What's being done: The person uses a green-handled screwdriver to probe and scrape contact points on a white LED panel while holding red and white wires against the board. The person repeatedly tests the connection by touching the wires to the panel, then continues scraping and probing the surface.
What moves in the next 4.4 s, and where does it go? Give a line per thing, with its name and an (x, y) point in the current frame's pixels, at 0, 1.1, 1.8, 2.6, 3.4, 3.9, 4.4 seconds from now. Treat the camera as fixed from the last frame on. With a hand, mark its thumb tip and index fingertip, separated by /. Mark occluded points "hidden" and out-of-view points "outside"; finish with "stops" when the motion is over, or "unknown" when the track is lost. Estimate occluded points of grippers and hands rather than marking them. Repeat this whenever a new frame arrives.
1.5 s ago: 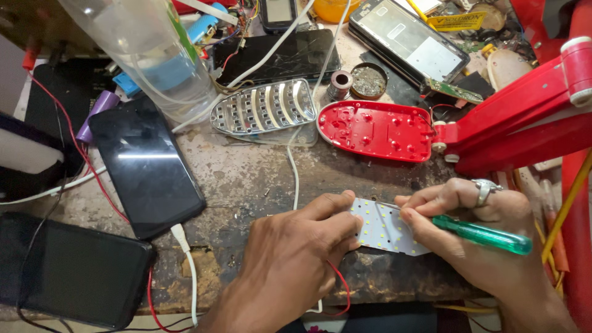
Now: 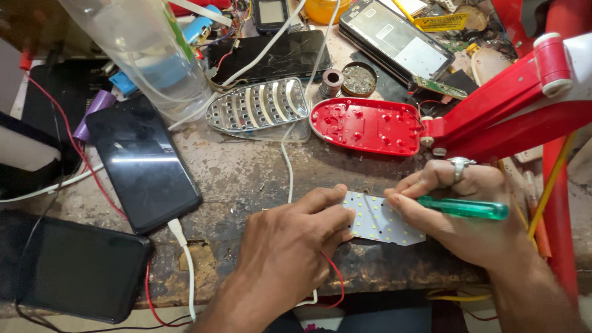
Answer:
green-handled screwdriver: (437, 204) (438, 205) (435, 205) (435, 215) (427, 217) (430, 217) (497, 229)
left hand: (349, 233)/(348, 219) (348, 236)/(348, 220) (345, 235)/(345, 224) (347, 236)/(347, 224) (348, 238)/(347, 224) (348, 237)/(346, 224) (349, 238)/(336, 180)
right hand: (395, 200)/(402, 195) (394, 200)/(399, 197) (392, 201)/(402, 201) (393, 204)/(404, 206) (393, 204)/(399, 209) (391, 204)/(395, 207) (454, 200)/(463, 202)

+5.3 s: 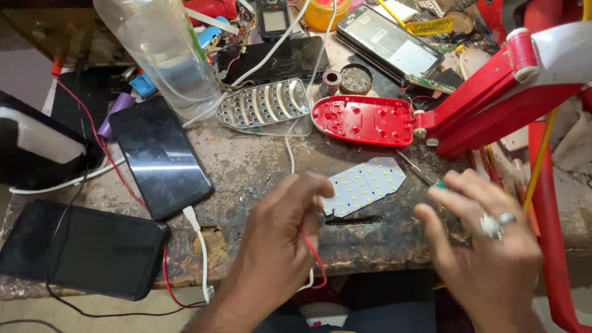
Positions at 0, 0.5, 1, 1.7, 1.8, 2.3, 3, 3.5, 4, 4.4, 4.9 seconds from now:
red wire lead: (317, 259) (334, 255) (435, 251) (431, 256) (431, 267) (443, 248) (436, 247) (434, 245) (412, 249) (405, 245) (405, 245)
left hand: (313, 205)/(327, 190) (323, 242)/(345, 183) (356, 256)/(351, 220) (362, 217)/(361, 212) (371, 226)/(371, 222) (340, 165)/(343, 160) (336, 172)/(341, 166) (334, 180)/(333, 178) (335, 179)/(334, 179) (329, 180)/(333, 178) (327, 179)/(332, 179)
right hand: (421, 205)/(436, 189) (348, 301)/(343, 278) (419, 247)/(434, 238) (408, 259)/(428, 245) (397, 246)/(408, 234) (416, 211)/(424, 199) (409, 214)/(420, 201) (406, 214)/(414, 202) (378, 208)/(386, 199) (373, 209)/(378, 195) (375, 209)/(380, 196)

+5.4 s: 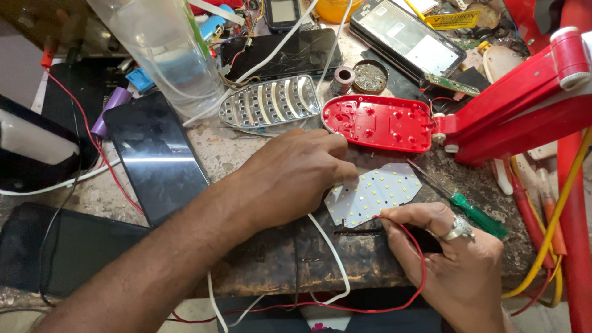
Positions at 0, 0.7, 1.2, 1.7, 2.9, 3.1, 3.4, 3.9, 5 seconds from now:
thin black wire lead: (297, 264) (301, 259) (300, 255) stops
left hand: (327, 185)/(344, 185) (347, 175)/(348, 180) (333, 174)/(356, 181) (332, 180)/(354, 184) (326, 182)/(350, 182) (325, 180)/(350, 180) (324, 182)/(350, 182) (323, 179)/(354, 178) (322, 180)/(349, 182)
right hand: (389, 224)/(397, 213) (390, 223)/(397, 210) (393, 224)/(409, 209) (389, 225)/(399, 213) (389, 226)/(400, 211) (389, 226)/(401, 211) (389, 227)/(400, 211) (388, 227)/(400, 212) (389, 223)/(409, 210)

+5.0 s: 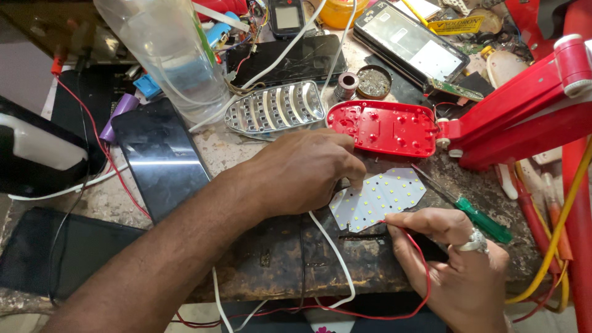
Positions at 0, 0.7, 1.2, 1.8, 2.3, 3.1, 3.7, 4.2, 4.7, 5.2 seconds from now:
green-handled screwdriver: (463, 205) (463, 205) (463, 205) (465, 206) (493, 194) (513, 260) (458, 236) (432, 223) (426, 229) (403, 234)
red wire lead: (427, 276) (437, 271) (440, 268) (366, 232) (364, 195) (324, 260) (313, 280) (315, 306) (314, 301) (310, 298)
thin black wire lead: (302, 259) (301, 255) (301, 258) (299, 248) (308, 246) hidden hidden hidden hidden hidden
left hand: (325, 187)/(353, 188) (327, 180)/(354, 182) (382, 208)/(377, 187) (373, 165)/(393, 165) (362, 138)/(358, 159) (314, 219)/(316, 234) (340, 183)/(349, 191) (384, 236)/(354, 187) (377, 233)/(356, 185) (373, 230)/(355, 191)
right hand: (392, 230)/(413, 217) (403, 228)/(424, 218) (415, 226)/(427, 216) (452, 203)/(465, 184) (487, 213)/(494, 191) (486, 225)/(460, 217) (435, 232)/(444, 216) (410, 214)/(419, 205) (401, 219)/(409, 209) (383, 222)/(395, 215)

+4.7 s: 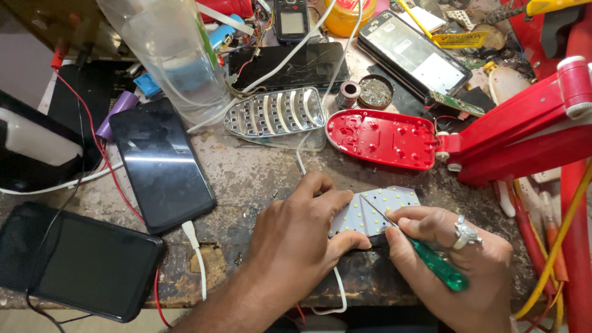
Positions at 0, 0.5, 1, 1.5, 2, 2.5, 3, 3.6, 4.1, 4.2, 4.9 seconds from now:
green-handled screwdriver: (418, 246) (395, 250) (413, 246) (400, 251) (410, 250) (405, 247) (413, 248) (418, 242) (411, 241) (406, 245) (412, 248)
right hand: (393, 234)/(402, 224) (375, 236)/(387, 229) (392, 231)/(406, 233) (373, 233)/(385, 228) (387, 233)/(403, 234) (379, 232)/(389, 225) (389, 231)/(401, 231) (394, 231)/(403, 227) (386, 230)/(403, 230) (381, 235)/(398, 229) (388, 232)/(400, 230)

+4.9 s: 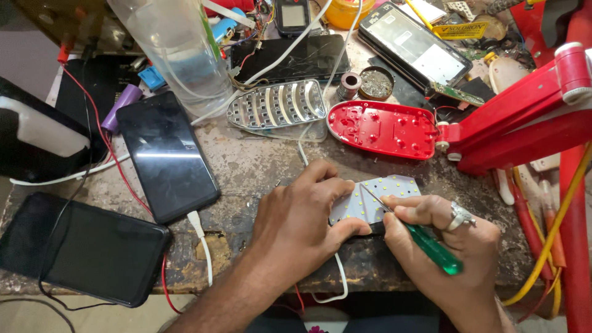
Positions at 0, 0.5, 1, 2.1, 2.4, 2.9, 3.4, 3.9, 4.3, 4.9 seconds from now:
green-handled screwdriver: (413, 232) (413, 229) (412, 230) (452, 218) (445, 223) (444, 218) (439, 217) (416, 223) (411, 224) (395, 223)
white LED panel: (373, 201) (374, 203) (374, 202) (381, 196) (381, 196) (378, 196) (375, 196) (375, 194) (375, 195) (375, 189)
left hand: (368, 232)/(348, 190) (368, 232)/(352, 193) (370, 231)/(352, 191) (372, 222)/(357, 175) (371, 223)/(356, 175) (370, 225)/(354, 175) (369, 228)/(356, 178) (368, 225)/(359, 178) (367, 225)/(358, 180) (362, 223)/(347, 187)
right hand: (390, 218)/(401, 215) (387, 213)/(398, 210) (386, 217)/(404, 218) (427, 201)/(435, 200) (418, 208)/(424, 207) (419, 204)/(428, 204) (415, 203)/(422, 202) (390, 207)/(408, 206) (386, 209)/(402, 208) (372, 207)/(388, 201)

